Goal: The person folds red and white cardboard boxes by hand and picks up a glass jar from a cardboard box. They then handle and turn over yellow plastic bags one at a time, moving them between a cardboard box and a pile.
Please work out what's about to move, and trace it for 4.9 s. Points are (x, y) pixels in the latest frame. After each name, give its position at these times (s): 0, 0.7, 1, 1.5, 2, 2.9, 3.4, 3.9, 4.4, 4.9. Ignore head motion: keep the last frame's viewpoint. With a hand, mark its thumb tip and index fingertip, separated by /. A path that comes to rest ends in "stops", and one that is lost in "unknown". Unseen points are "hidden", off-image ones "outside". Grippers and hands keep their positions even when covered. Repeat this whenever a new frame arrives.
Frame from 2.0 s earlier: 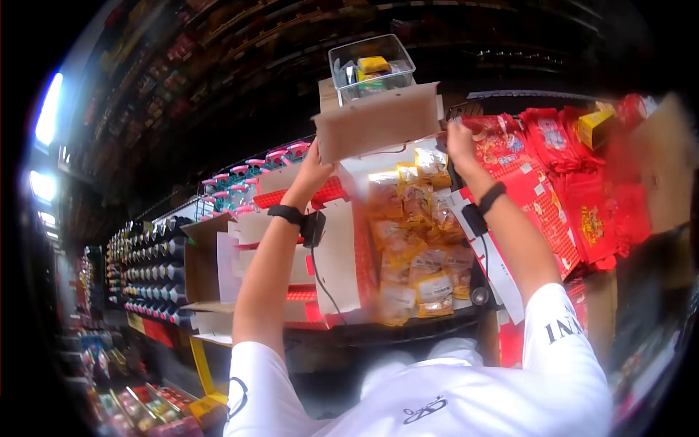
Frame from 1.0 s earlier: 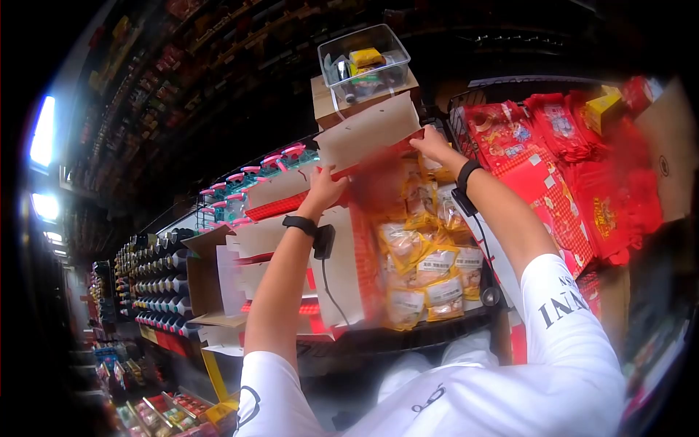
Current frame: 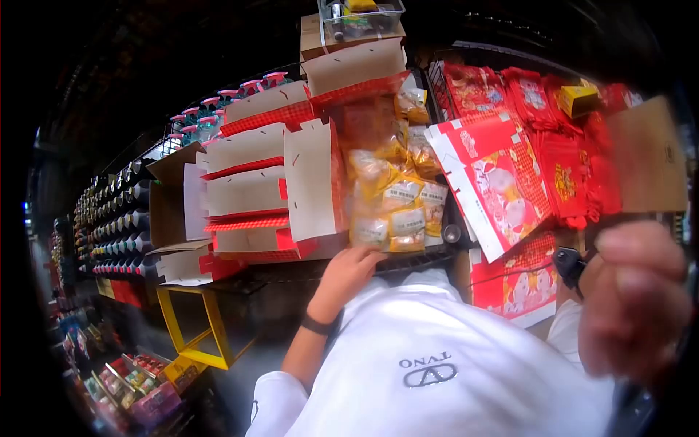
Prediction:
bunch of yellow plastic bags: (370, 233) (370, 233) (370, 233) (370, 233) (370, 233) (370, 235) (383, 233) (408, 230) (397, 234) (401, 246)
left hand: (374, 265)/(382, 256) (382, 280)/(388, 272) (403, 273)/(408, 266) (391, 273)/(391, 267) (364, 265)/(363, 258) (366, 254)/(359, 232) (383, 247)/(380, 232) (402, 258)/(397, 249) (399, 243)/(394, 225) (391, 243)/(390, 236)
right hand: (552, 282)/(584, 271) (598, 415)/(609, 424) (635, 340)/(650, 330) (476, 242)/(492, 211) (501, 240)/(509, 218) (368, 241)/(366, 238) (390, 239)/(385, 237) (427, 225)/(418, 221) (407, 246)/(407, 221) (410, 247)/(408, 233)

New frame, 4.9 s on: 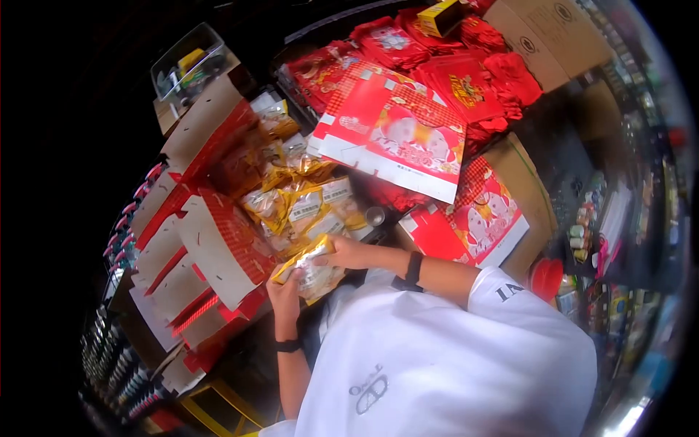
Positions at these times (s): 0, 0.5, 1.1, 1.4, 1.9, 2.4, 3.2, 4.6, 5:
bunch of yellow plastic bags: (309, 269) (329, 227) (325, 262) (318, 262) (335, 256) (327, 230) (329, 237) (313, 239) (299, 257)
left hand: (298, 271)/(296, 264) (333, 263)/(334, 255) (314, 262)/(317, 252) (312, 268)/(307, 256) (327, 270)/(332, 267) (322, 255)/(313, 252) (317, 246)/(311, 244) (308, 262)/(308, 262) (281, 266)/(280, 260)
right hand: (315, 266)/(312, 251) (338, 235)/(330, 223) (332, 275)/(322, 258) (324, 268)/(317, 254) (337, 244)/(334, 241) (337, 232)/(338, 218) (332, 234)/(331, 230) (337, 239)/(334, 239) (318, 227)/(311, 229)

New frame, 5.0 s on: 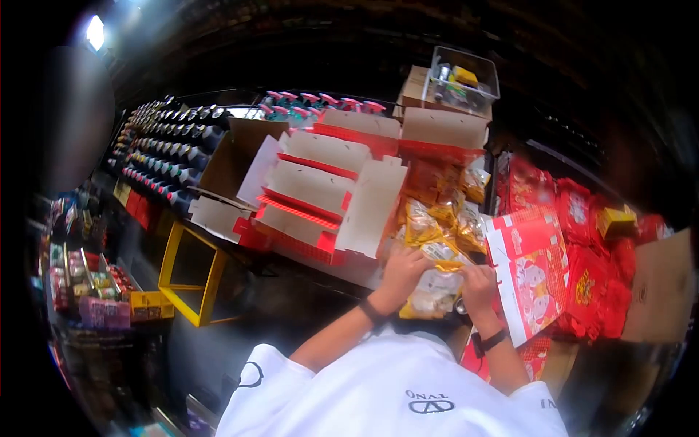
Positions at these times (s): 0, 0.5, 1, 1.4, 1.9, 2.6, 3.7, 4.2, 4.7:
bunch of yellow plastic bags: (437, 277) (432, 282) (404, 299) (381, 318) (347, 309) (332, 301) (365, 297) (379, 312) (387, 300)
left hand: (426, 269)/(431, 266) (415, 287)/(419, 284) (389, 298)/(395, 294) (365, 302)/(368, 300) (330, 285)/(334, 283) (312, 283)/(314, 276) (342, 309)/(359, 291) (378, 340)/(383, 310) (377, 343)/(385, 299)
right hand: (466, 275)/(463, 272) (462, 301)/(458, 301) (422, 319)/(419, 316) (426, 310)/(422, 304) (394, 305)/(392, 299) (378, 307)/(375, 302) (412, 282)/(395, 274) (393, 323)/(391, 311) (405, 315)/(398, 303)

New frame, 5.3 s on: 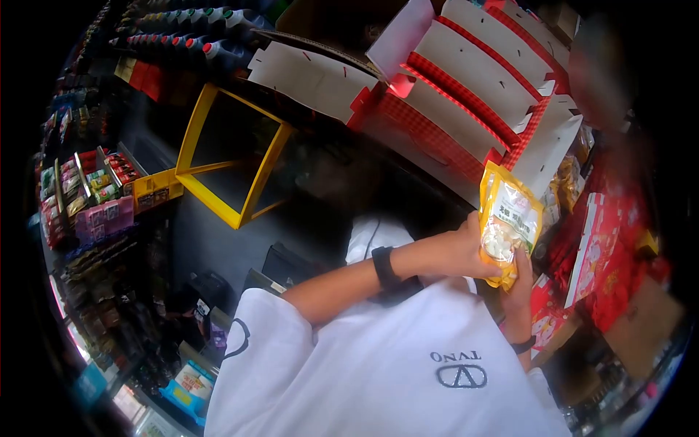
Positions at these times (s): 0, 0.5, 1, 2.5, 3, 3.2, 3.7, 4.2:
bunch of yellow plastic bags: (508, 225) (492, 260) (464, 307) (339, 194) (318, 135) (279, 156) (232, 157) (232, 173)
small yellow and red carton: hidden hidden hidden hidden (378, 57) (378, 57) (378, 57) (399, 77)
left hand: (497, 277)/(490, 215) (467, 305)/(482, 248) (451, 341)/(468, 308) (320, 230)/(326, 187) (301, 157)/(325, 146) (268, 139)/(297, 146) (221, 158)/(239, 154) (221, 172)/(242, 166)
right hand: (521, 248)/(510, 232) (499, 283)/(495, 265) (472, 318)/(466, 304) (333, 219)/(360, 198) (316, 176)/(349, 128) (280, 156)/(286, 127) (358, 23)/(360, 26) (378, 62)/(380, 58)

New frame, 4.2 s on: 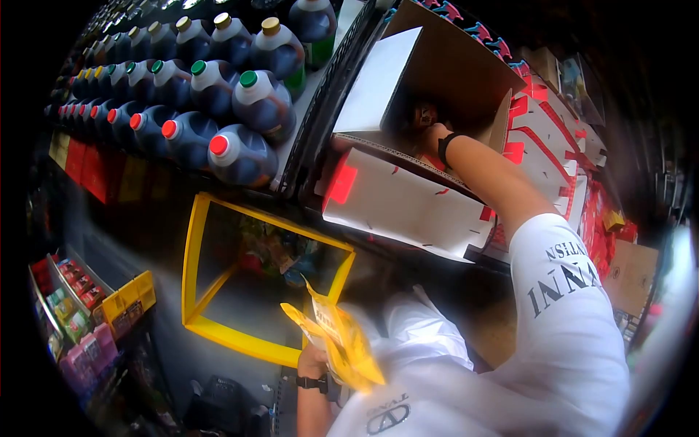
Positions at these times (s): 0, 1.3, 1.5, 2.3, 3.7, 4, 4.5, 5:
bunch of yellow plastic bags: (340, 341) (319, 361) (293, 354) (314, 357) (253, 370) (218, 369) (249, 377) (264, 338)
small yellow and red carton: (434, 161) (302, 245) (268, 252) (268, 252) (268, 252) (268, 252) (268, 252) hidden
glass jar with orange lid: (423, 115) (423, 115) (423, 115) (410, 113) (338, 269) (284, 303) (278, 249) hidden
left hand: (327, 347)/(341, 326) (303, 355)/(323, 341) (269, 347)/(298, 338) (284, 325)/(309, 311) (244, 376)/(257, 352) (220, 376)/(228, 355) (239, 381)/(253, 362) (252, 363)/(269, 341)
right hand: (425, 151)/(420, 144) (320, 284)/(324, 260) (355, 235)/(357, 220) (406, 121)/(400, 117) (341, 226)/(305, 255) (282, 268)/(266, 287) (286, 252)/(288, 257) (292, 339)/(289, 326)

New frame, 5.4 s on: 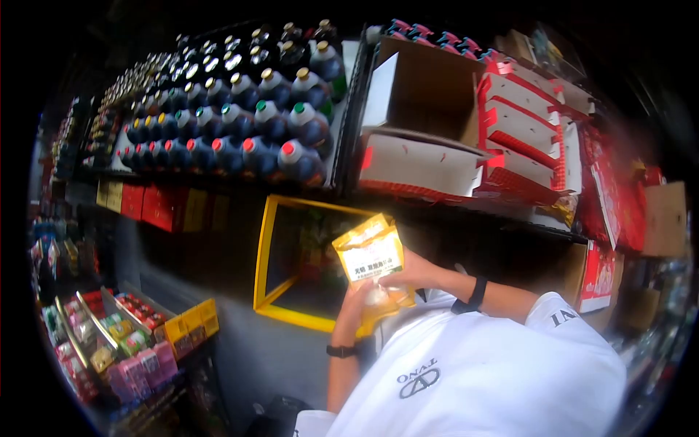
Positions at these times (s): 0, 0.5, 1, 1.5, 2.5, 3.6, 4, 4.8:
bunch of yellow plastic bags: (375, 265) (413, 247) (443, 211) (468, 125) (394, 107) (407, 120) stops
left hand: (370, 282)/(372, 272) (425, 291)/(409, 257) (457, 238)/(438, 221) (460, 127)/(466, 133) (419, 228)/(417, 226) (646, 214)/(667, 191) (649, 307)/(664, 288) (518, 272)/(522, 266)
right hand: (381, 283)/(376, 252) (434, 239)/(426, 236) (506, 239)/(478, 202) (512, 133)/(490, 117) (398, 93)/(395, 98) (667, 233)/(678, 229) (669, 289)/(681, 281) (605, 262)/(605, 259)

